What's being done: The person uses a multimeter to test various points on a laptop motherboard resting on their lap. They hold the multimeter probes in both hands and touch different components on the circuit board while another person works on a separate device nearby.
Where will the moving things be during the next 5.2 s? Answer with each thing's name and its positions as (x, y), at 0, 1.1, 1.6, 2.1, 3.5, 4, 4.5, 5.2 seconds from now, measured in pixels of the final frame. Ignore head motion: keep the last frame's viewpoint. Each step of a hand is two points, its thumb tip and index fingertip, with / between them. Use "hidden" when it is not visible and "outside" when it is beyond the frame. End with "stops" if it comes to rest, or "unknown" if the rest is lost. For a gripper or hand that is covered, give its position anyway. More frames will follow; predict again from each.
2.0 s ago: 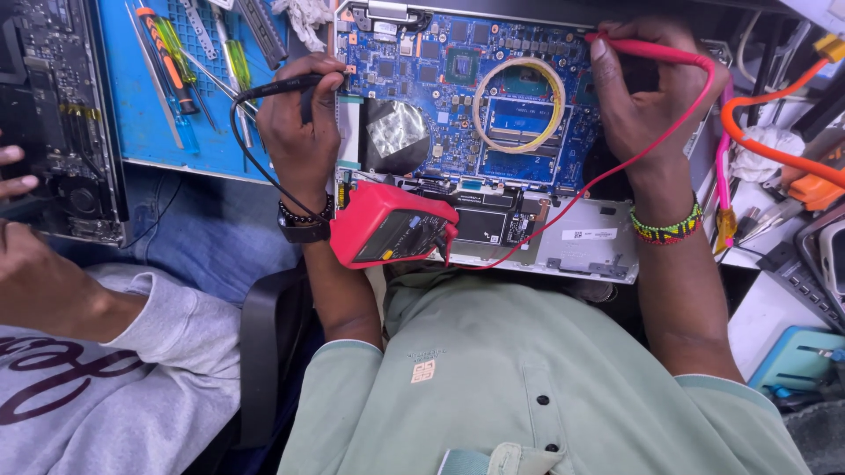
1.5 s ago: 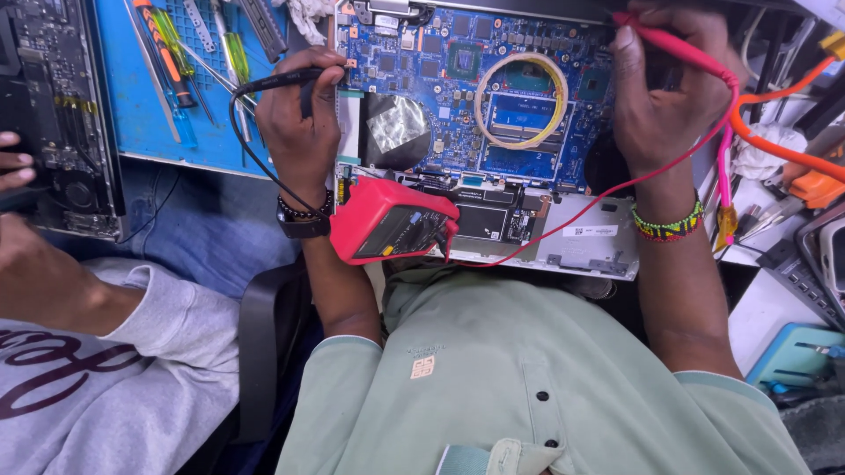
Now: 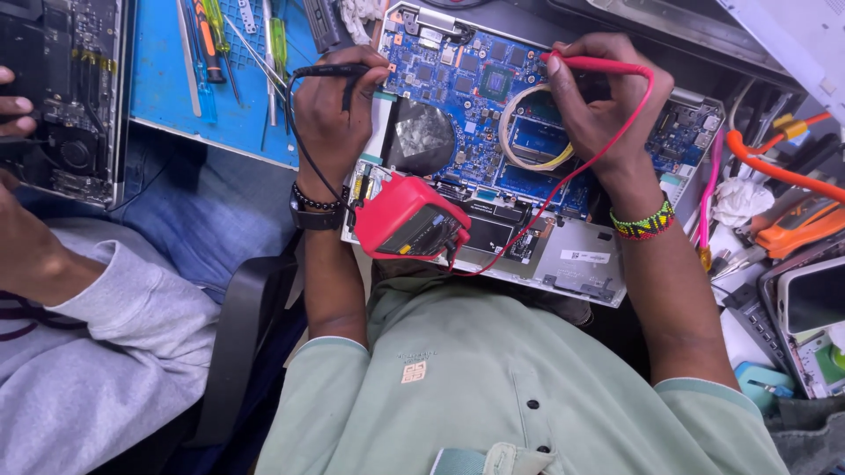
red multimeter probe: (591, 65) (591, 63) (592, 63) (592, 66) (593, 66) (592, 68) (572, 92) (500, 107)
right hand: (550, 54)/(562, 53) (553, 53)/(565, 51) (552, 53)/(565, 51) (552, 54)/(564, 51) (553, 56)/(566, 54) (555, 57)/(566, 55) (528, 80)/(555, 78) (492, 103)/(487, 91)

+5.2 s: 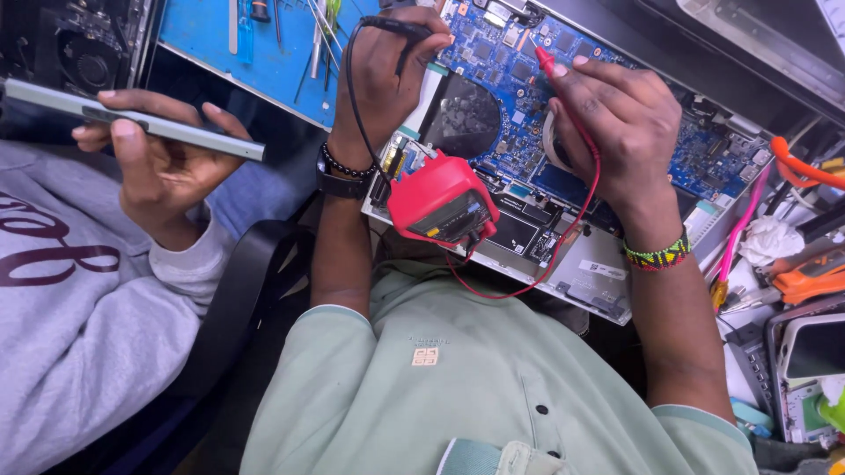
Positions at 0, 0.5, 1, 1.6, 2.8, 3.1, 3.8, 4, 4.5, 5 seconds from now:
red multimeter probe: (564, 98) (561, 101) (563, 104) (563, 104) (555, 94) (564, 97) (726, 197) (766, 251) (727, 233) (710, 236)
right hand: (556, 93)/(554, 78) (551, 97)/(548, 84) (552, 97)/(550, 86) (552, 99)/(552, 88) (550, 96)/(545, 85) (558, 94)/(551, 81) (686, 208)/(715, 172) (773, 274)/(766, 232) (715, 212)/(717, 210) (696, 204)/(699, 215)

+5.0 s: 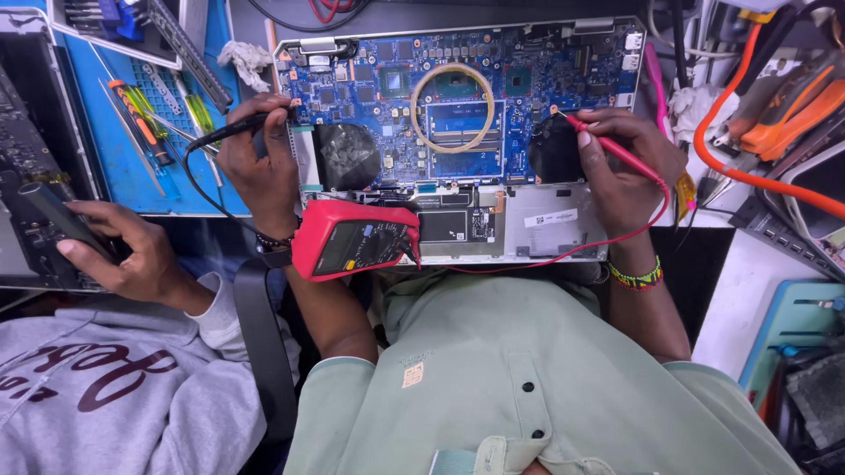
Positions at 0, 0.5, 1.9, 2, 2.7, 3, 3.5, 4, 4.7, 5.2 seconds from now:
red multimeter probe: (611, 146) (612, 147) (609, 145) (610, 144) (610, 142) (610, 144) (607, 144) (625, 117) (625, 117) (616, 124)
right hand: (580, 124)/(592, 132) (586, 122)/(597, 129) (586, 122)/(598, 128) (587, 122)/(598, 128) (586, 122)/(598, 126) (586, 121)/(597, 125) (584, 121)/(595, 127) (606, 90)/(615, 93) (607, 90)/(614, 93) (596, 101)/(606, 98)

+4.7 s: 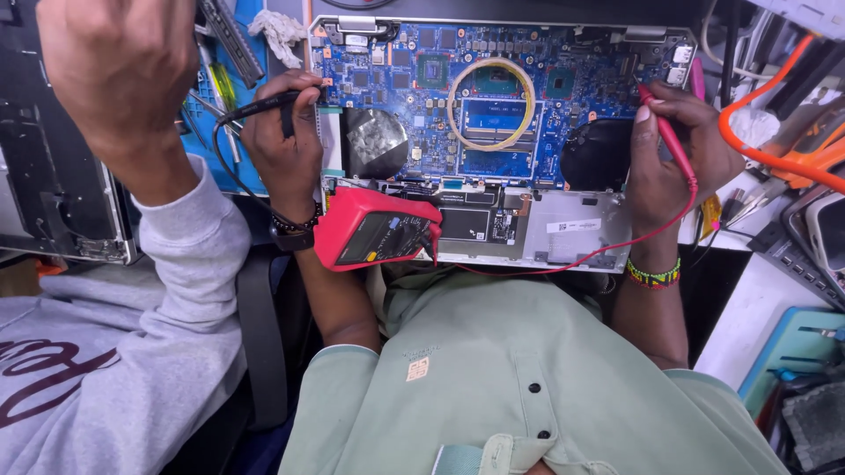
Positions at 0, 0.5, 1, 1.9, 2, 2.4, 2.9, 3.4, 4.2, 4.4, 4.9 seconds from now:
red multimeter probe: (665, 131) (661, 133) (658, 133) (659, 135) (659, 134) (659, 135) (659, 135) (650, 142) (631, 163) stops
right hand: (650, 102)/(657, 106) (638, 111)/(648, 110) (633, 108)/(644, 111) (643, 106)/(650, 110) (644, 106)/(648, 110) (642, 107)/(650, 111) (643, 108)/(653, 109) (614, 120)/(637, 133) (602, 133)/(617, 153) stops

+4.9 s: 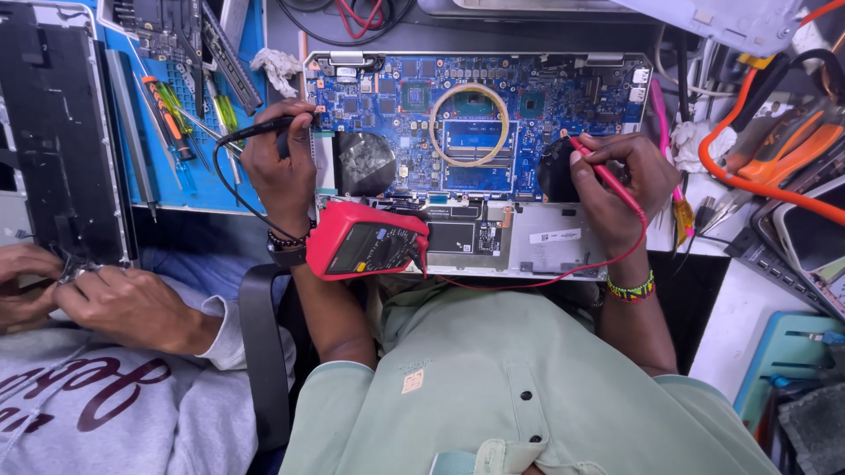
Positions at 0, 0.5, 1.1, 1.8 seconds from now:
red multimeter probe: (603, 173) (563, 153) (528, 94) (528, 94)
left hand: (300, 113)/(302, 112) (301, 118)/(302, 115) (311, 114)/(314, 110) (312, 111)/(318, 108)
right hand: (579, 146)/(591, 164) (547, 119)/(540, 110) (714, 259)/(729, 262) (796, 216)/outside

